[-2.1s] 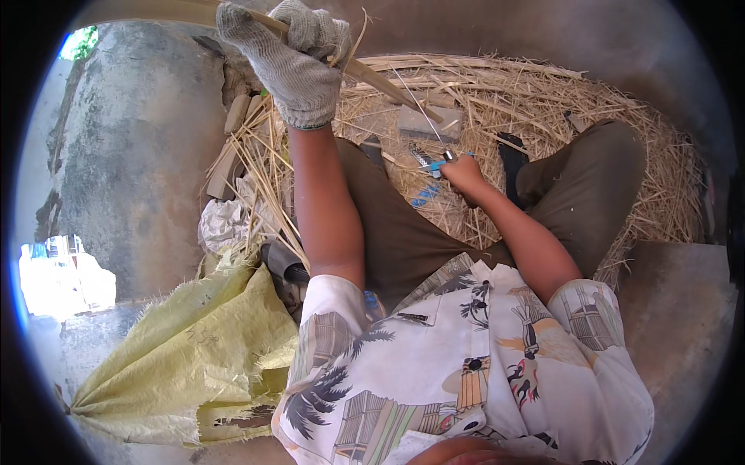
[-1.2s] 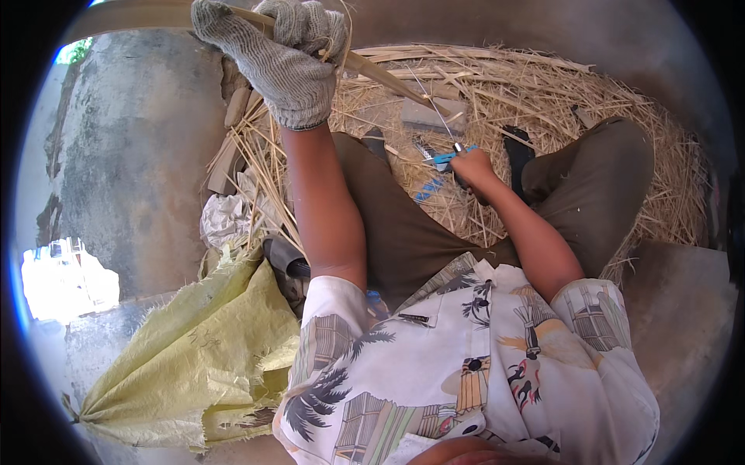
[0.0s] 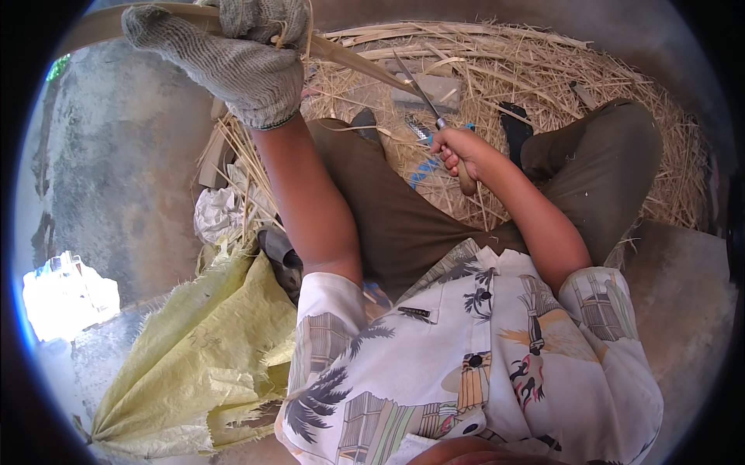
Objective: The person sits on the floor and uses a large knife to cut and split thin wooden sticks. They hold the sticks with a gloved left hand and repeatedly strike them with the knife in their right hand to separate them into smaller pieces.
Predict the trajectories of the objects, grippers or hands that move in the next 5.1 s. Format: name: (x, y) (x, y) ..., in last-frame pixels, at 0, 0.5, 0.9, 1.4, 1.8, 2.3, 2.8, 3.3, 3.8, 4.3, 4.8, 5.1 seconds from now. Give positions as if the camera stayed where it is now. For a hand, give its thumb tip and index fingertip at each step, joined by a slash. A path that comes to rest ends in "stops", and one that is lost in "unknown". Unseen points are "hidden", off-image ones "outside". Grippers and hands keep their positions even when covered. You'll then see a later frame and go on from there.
long flat bamboo strip: (319, 48) (304, 49) (337, 46) (301, 41) (314, 42) (311, 45) (307, 43) (316, 42) (307, 42) (311, 40) (310, 40) (317, 39)
large knife with wooden handle: (430, 108) (468, 72) (418, 79) (406, 97) (411, 103) (407, 97) (414, 92) (412, 98) (413, 95) (450, 68) (418, 95) (450, 106)
left hand: (124, 84)/(223, 48) (117, 84)/(212, 42) (141, 68)/(254, 40) (125, 86)/(221, 55) (129, 80)/(226, 51) (134, 76)/(230, 52) (135, 82)/(230, 54) (135, 79)/(234, 48) (131, 89)/(227, 57) (140, 71)/(235, 42) (142, 66)/(236, 44) (148, 73)/(238, 38)
right hand: (434, 146)/(442, 148) (434, 127)/(443, 139) (426, 144)/(440, 152) (425, 152)/(433, 162) (420, 162)/(430, 168) (426, 158)/(437, 170) (420, 152)/(440, 158) (421, 157)/(434, 169) (429, 154)/(437, 165) (437, 141)/(443, 155) (431, 151)/(447, 158) (441, 138)/(448, 149)

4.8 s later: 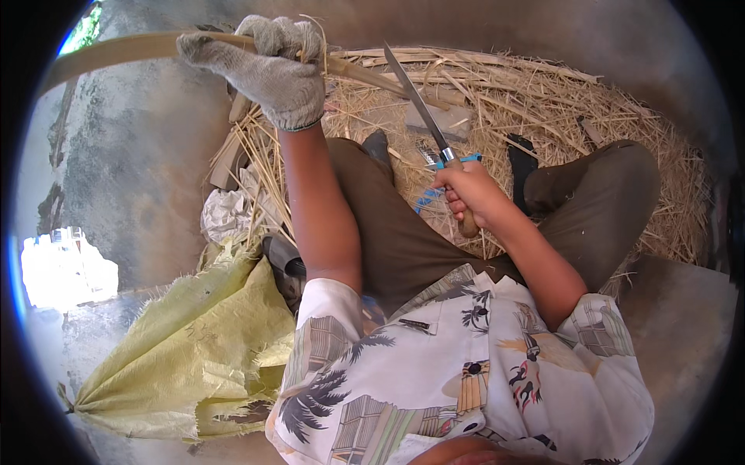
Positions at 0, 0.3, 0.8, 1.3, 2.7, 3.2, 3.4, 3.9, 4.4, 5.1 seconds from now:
large knife with wooden handle: (428, 122) (458, 135) (439, 87) (427, 116) (431, 112) (428, 116) (426, 115) (459, 142) (436, 90) (481, 85)
left hand: (178, 66)/(266, 59) (183, 74)/(268, 53) (180, 69)/(265, 62) (192, 55)/(272, 54) (175, 70)/(262, 69) (174, 80)/(263, 73) (163, 89)/(255, 79) (173, 77)/(265, 68) (173, 79)/(257, 69) (171, 87)/(253, 71)
right hand: (437, 177)/(451, 185) (447, 165)/(453, 175) (453, 151)/(468, 168) (432, 169)/(441, 176) (436, 171)/(443, 180) (445, 172)/(452, 183) (444, 173)/(454, 179) (448, 171)/(455, 183) (440, 166)/(454, 177) (451, 155)/(461, 171)

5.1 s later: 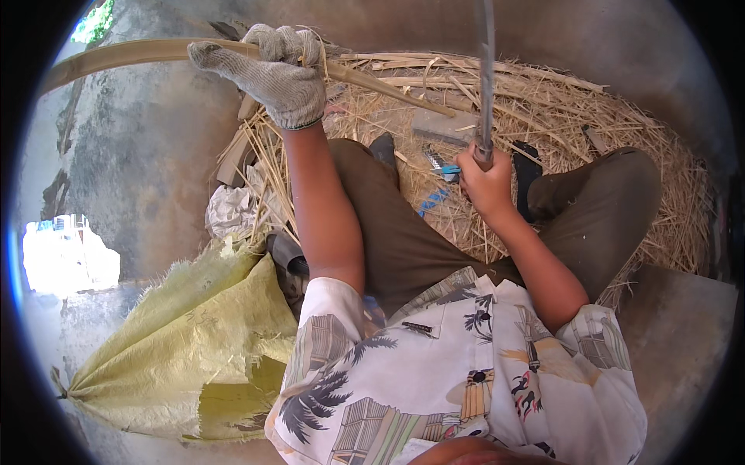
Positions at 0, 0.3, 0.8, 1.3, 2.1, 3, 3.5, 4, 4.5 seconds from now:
long flat bamboo strip: (334, 71) (345, 66) (352, 64) (356, 66) (350, 73) (335, 76) (352, 79) (349, 77) (357, 77)
large knife with wooden handle: (487, 91) (431, 122) (448, 88) (435, 120) (443, 131) (422, 101) (445, 129) (457, 83) (445, 118)
left hand: (188, 77)/(267, 67) (194, 65)/(277, 61) (201, 62)/(287, 58) (208, 56)/(294, 57) (212, 56)/(292, 59) (200, 65)/(278, 66) (216, 54)/(296, 61) (212, 58)/(290, 63) (213, 62)/(293, 62)
right hand: (455, 158)/(465, 174) (448, 174)/(453, 183) (456, 150)/(462, 163) (438, 177)/(452, 180) (454, 175)/(461, 186) (440, 178)/(452, 182) (457, 167)/(467, 179) (458, 149)/(468, 159) (461, 163)/(468, 171)

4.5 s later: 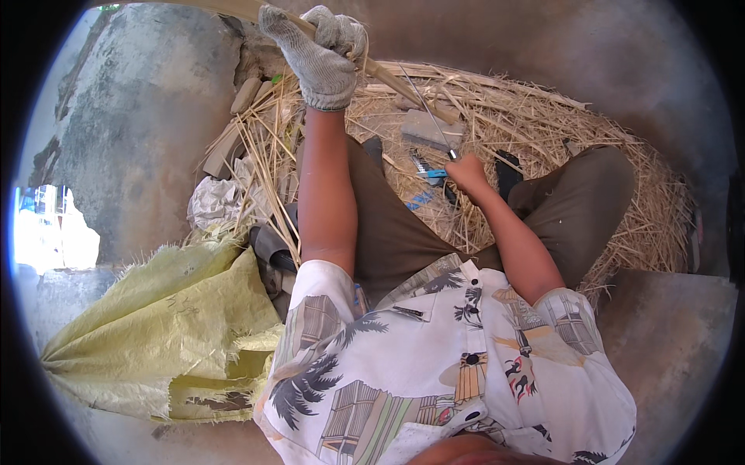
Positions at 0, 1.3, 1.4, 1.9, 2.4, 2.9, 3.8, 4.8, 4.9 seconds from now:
long flat bamboo strip: (374, 67) (363, 61) (364, 63) (360, 61) (365, 60) (354, 60) (354, 59) (372, 63) (372, 65)
large knife with wooden handle: (435, 123) (430, 112) (446, 91) (431, 128) (433, 141) (461, 104) (426, 127) (444, 89) (446, 74)
left hand: (250, 30)/(316, 47) (237, 33)/(308, 44) (236, 32)/(311, 45) (233, 36)/(305, 46) (236, 32)/(304, 43) (237, 30)/(302, 44) (237, 31)/(298, 48) (261, 17)/(317, 45) (262, 18)/(317, 45)
right hand: (448, 166)/(454, 174) (440, 165)/(445, 174) (445, 153)/(451, 165) (437, 179)/(444, 183) (436, 177)/(444, 187) (441, 165)/(447, 179) (432, 179)/(439, 184) (444, 150)/(456, 162) (445, 146)/(456, 159)

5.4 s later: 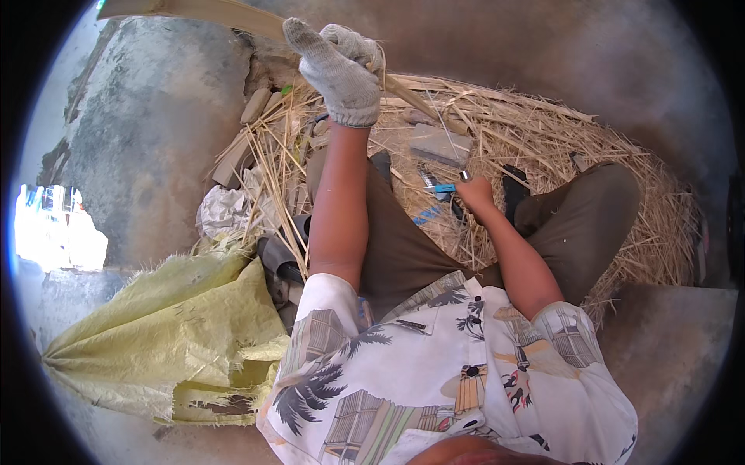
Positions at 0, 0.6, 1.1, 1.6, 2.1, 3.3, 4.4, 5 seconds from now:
long flat bamboo strip: (390, 84) (386, 90) (389, 83) (372, 90) (372, 92) (379, 94) (381, 100) (363, 108)
large knife with wooden handle: (451, 143) (445, 104) (439, 146) (452, 98) (434, 147) (439, 153) (428, 148) (441, 166)
left hand: (282, 31)/(340, 62) (313, 12)/(356, 51) (300, 23)/(340, 61) (291, 16)/(333, 56) (288, 20)/(333, 58) (300, 24)/(348, 57) (312, 18)/(353, 58) (282, 22)/(331, 56)
right hand: (460, 183)/(465, 192) (443, 152)/(452, 168) (440, 185)/(445, 192) (441, 149)/(453, 164) (445, 185)/(452, 194) (442, 204)/(451, 205) (430, 192)/(442, 192) (453, 203)/(456, 210)

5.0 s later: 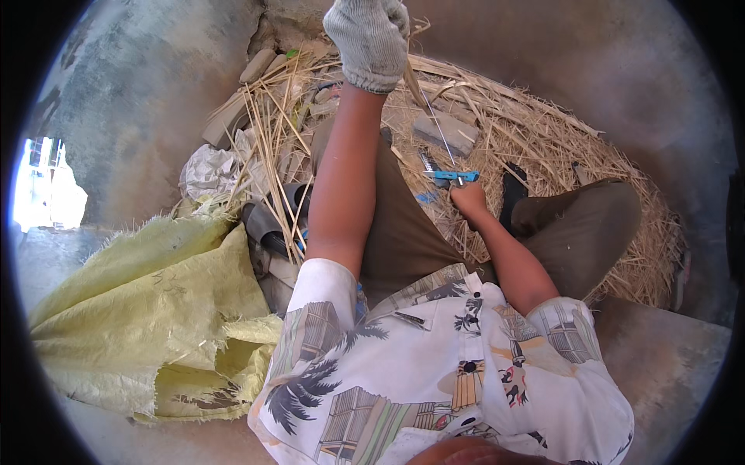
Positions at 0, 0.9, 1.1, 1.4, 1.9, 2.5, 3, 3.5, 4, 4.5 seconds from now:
long flat bamboo strip: (409, 74) (411, 81) (427, 63) (431, 57) (431, 57) (439, 57) (426, 58) (431, 64) (427, 63) (436, 62)
large knife with wooden handle: (448, 151) (448, 143) (460, 148) (452, 140) (456, 148) (451, 137) (461, 152) (431, 149) (435, 144) (443, 122)
left hand: outside/(383, 13) outside/(388, 6) outside/(391, 9) outside/(393, 14) outside/(391, 18) outside/(407, 8) outside/(382, 13) outside/(403, 5) outside/(397, 10) outside/(400, 12)
right hand: (454, 191)/(456, 198) (455, 176)/(461, 187) (458, 183)/(462, 191) (442, 182)/(452, 185) (458, 185)/(460, 193) (439, 170)/(445, 176) (455, 182)/(459, 192) (430, 189)/(438, 189) (443, 182)/(447, 190) (446, 158)/(453, 166)

